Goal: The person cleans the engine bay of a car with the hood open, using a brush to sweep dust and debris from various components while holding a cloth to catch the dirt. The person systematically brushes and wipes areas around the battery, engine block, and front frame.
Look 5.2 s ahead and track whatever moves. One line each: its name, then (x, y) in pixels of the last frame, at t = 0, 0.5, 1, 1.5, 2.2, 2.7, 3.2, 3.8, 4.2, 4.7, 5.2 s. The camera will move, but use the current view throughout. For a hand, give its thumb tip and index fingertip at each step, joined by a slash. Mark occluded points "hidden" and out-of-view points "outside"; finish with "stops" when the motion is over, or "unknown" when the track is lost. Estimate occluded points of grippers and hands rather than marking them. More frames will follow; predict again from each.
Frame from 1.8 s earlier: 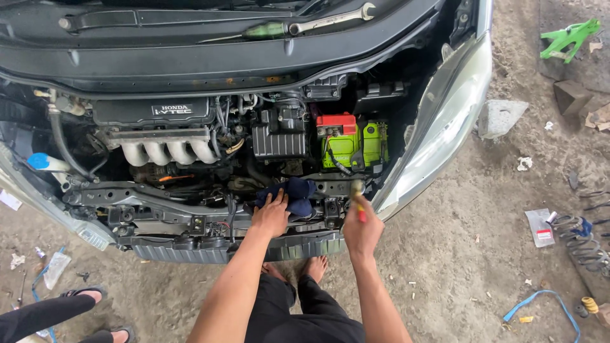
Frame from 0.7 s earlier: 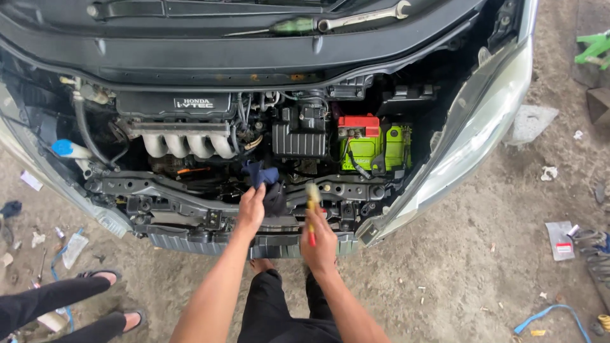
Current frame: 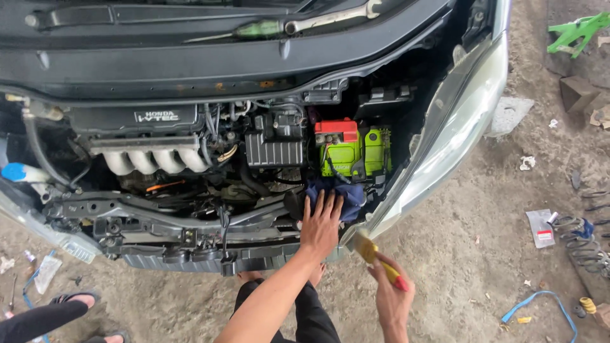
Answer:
dark blue cloth: (334, 198) (350, 195) (348, 199) (347, 210) (306, 220) (245, 236) (241, 239) (223, 226) (221, 232) stops
yellow paintbrush with red tip: (378, 260) (376, 264) (382, 267) (384, 265) (366, 232) (285, 198) (269, 194) (262, 206) (240, 213) (230, 215) (280, 236)
left hand: (340, 220)/(341, 197) (358, 203)/(359, 197) (354, 216)/(350, 195) (334, 220)/(363, 212) (291, 230)/(305, 219) (240, 253)/(243, 236) (233, 254)/(238, 240) (212, 242)/(218, 228) (205, 241)/(215, 233) (211, 242)/(218, 232) (211, 243)/(218, 234)
right hand: (375, 265)/(375, 255) (372, 263)/(370, 256) (380, 268)/(377, 261) (380, 266)/(379, 259) (362, 236)/(360, 227) (281, 209)/(281, 206) (267, 203)/(264, 196) (258, 216)/(255, 206) (240, 219)/(234, 210) (227, 222)/(224, 214) (275, 242)/(272, 232)

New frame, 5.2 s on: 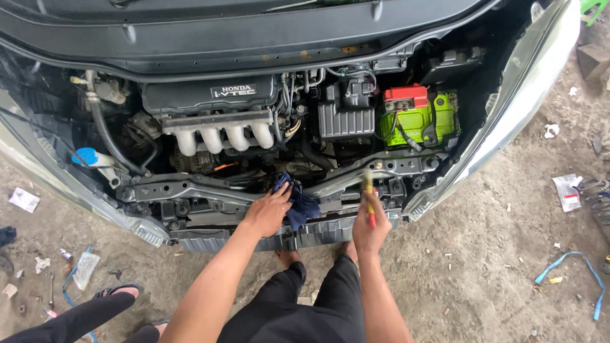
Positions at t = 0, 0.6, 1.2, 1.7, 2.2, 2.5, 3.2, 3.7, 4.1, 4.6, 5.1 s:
dark blue cloth: (297, 201) (297, 202) (291, 205) (292, 205) (292, 204) (291, 203) (295, 206) (326, 148) (349, 173) (351, 177) (359, 172)
yellow paintbrush with red tip: (370, 197) (355, 206) (336, 215) (331, 204) (335, 206) (345, 206) (332, 223) (386, 220) (406, 238) (420, 217) (427, 224)
left hand: (286, 213)/(290, 205) (285, 213)/(290, 206) (277, 216)/(282, 215) (275, 218)/(279, 217) (276, 216)/(279, 217) (276, 217)/(279, 217) (282, 216)/(285, 216) (326, 168)/(327, 160) (336, 196)/(360, 178) (355, 203)/(360, 180) (371, 197)/(374, 176)
right hand: (363, 203)/(362, 193) (349, 213)/(348, 205) (328, 221)/(325, 213) (326, 208)/(324, 201) (333, 208)/(334, 201) (341, 208)/(343, 203) (323, 227)/(323, 217) (385, 222)/(384, 215) (405, 235)/(401, 232) (420, 216)/(415, 212) (427, 223)/(423, 218)

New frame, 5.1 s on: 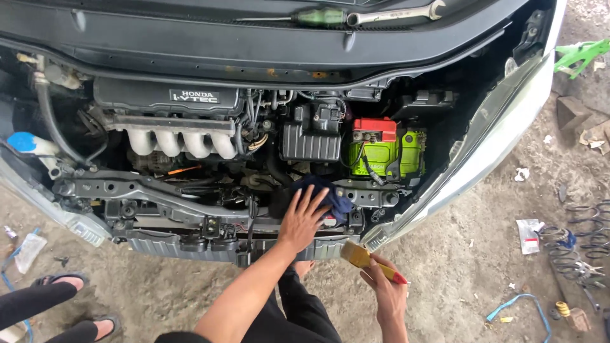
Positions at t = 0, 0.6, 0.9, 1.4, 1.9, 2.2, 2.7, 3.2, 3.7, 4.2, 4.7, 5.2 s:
dark blue cloth: (316, 197) (302, 203) (286, 208) (284, 210) (294, 202) (310, 197) (307, 196) (285, 205) (295, 202) (282, 205) (295, 203) (178, 204)
yellow paintbrush with red tip: (373, 262) (361, 250) (356, 245) (358, 248) (360, 249) (362, 252) (355, 244) (358, 246) (348, 247) (352, 247) (340, 238) (257, 223)
left hand: (325, 224)/(331, 203) (291, 222)/(314, 206) (286, 234)/(294, 213) (279, 233)/(289, 215) (282, 228)/(304, 210) (311, 223)/(331, 205) (305, 218)/(332, 205) (281, 228)/(302, 208) (296, 225)/(322, 205) (292, 235)/(299, 209) (301, 212)/(300, 211) (188, 216)/(198, 200)
right hand: (373, 262)/(371, 255) (361, 249)/(359, 244) (355, 243)/(353, 240) (356, 247)/(357, 242) (359, 250)/(358, 244) (360, 251)/(358, 246) (354, 244)/(353, 239) (356, 246)/(356, 240) (347, 246)/(346, 240) (351, 246)/(351, 241) (339, 238)/(339, 233) (259, 232)/(251, 218)

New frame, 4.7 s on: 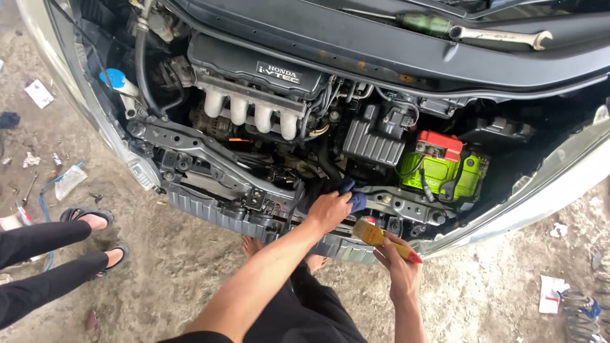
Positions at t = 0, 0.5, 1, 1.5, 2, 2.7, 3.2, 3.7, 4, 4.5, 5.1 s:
dark blue cloth: (341, 197) (237, 169) (240, 169) (241, 171) (238, 164) (239, 166) (239, 168) (238, 167) (236, 166) (236, 167) (257, 172)
yellow paintbrush with red tip: (386, 241) (316, 205) (290, 195) (279, 212) (300, 151) (277, 161) (262, 155) (259, 144) (251, 146) (247, 148) (332, 240)
left hand: (345, 208)/(344, 206) (244, 183)/(256, 171) (251, 186)/(263, 172) (245, 180)/(267, 169) (231, 175)/(250, 163) (225, 174)/(251, 165) (224, 174)/(248, 168) (219, 177)/(246, 167) (219, 176)/(245, 167) (227, 178)/(245, 167) (255, 177)/(260, 185)
right hand: (386, 241)/(385, 236) (315, 214)/(311, 199) (286, 206)/(281, 191) (266, 217)/(267, 210) (294, 150)/(298, 148) (277, 170)/(271, 169) (258, 156)/(255, 150) (253, 152)/(261, 153) (253, 154)/(260, 161) (254, 165)/(256, 164) (330, 238)/(336, 238)

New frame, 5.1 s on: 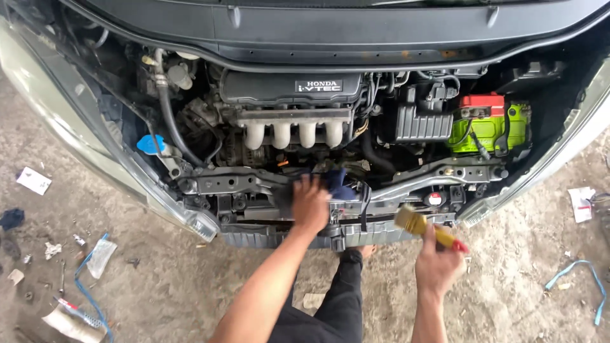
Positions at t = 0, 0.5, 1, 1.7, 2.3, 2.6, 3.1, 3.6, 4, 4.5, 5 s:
dark blue cloth: (319, 189) (322, 191) (324, 190) (359, 177) (367, 205) (371, 207) (367, 220) (260, 177) (268, 187) stops
yellow paintbrush with red tip: (430, 230) (417, 249) (425, 250) (450, 254) (443, 252) (447, 266) (429, 260) (364, 223) (350, 215) (325, 209) (319, 213)
left hand: (321, 194)/(326, 200) (340, 208)/(332, 203) (334, 197)/(330, 201) (355, 182)/(345, 192) (369, 223)/(380, 213) (371, 212)/(386, 203) (350, 232)/(376, 221) (262, 189)/(262, 179) (258, 204)/(272, 183) (269, 201)/(279, 177) (262, 212)/(276, 182)
right hand: (429, 229)/(432, 226) (415, 248)/(418, 246) (427, 250)/(432, 245) (453, 253)/(453, 252) (447, 247)/(446, 249) (448, 263)/(449, 259) (430, 261)/(432, 256) (358, 227)/(358, 220) (342, 220)/(342, 209) (319, 218)/(313, 207) (314, 226)/(312, 213)

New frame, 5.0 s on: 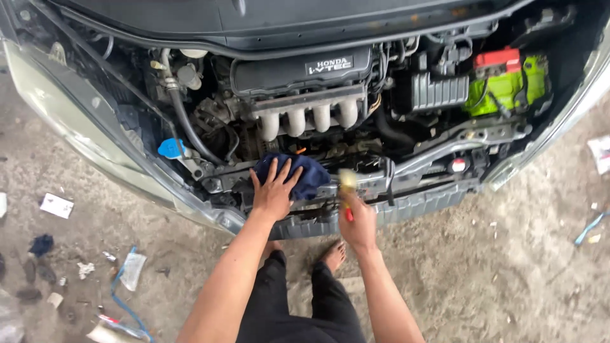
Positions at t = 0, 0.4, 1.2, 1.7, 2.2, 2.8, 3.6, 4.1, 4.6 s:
dark blue cloth: (293, 175) (286, 180) (286, 181) (287, 182) (287, 182) (287, 183) (254, 188) (253, 183) (352, 181)
yellow paintbrush with red tip: (348, 194) (341, 198) (354, 206) (364, 209) (386, 204) (358, 205) (310, 200) (303, 213) (342, 240)
left hand: (291, 201)/(301, 169) (277, 208)/(291, 185) (285, 210)/(293, 186) (286, 213)/(292, 188) (286, 213)/(292, 188) (285, 213)/(292, 188) (247, 200)/(249, 193) (242, 194)/(231, 177) (338, 184)/(350, 178)
right hand: (345, 207)/(341, 195) (333, 203)/(330, 192) (344, 213)/(343, 205) (351, 207)/(351, 197) (380, 207)/(378, 198) (351, 214)/(346, 202) (301, 205)/(298, 196) (298, 227)/(289, 215) (335, 243)/(335, 233)

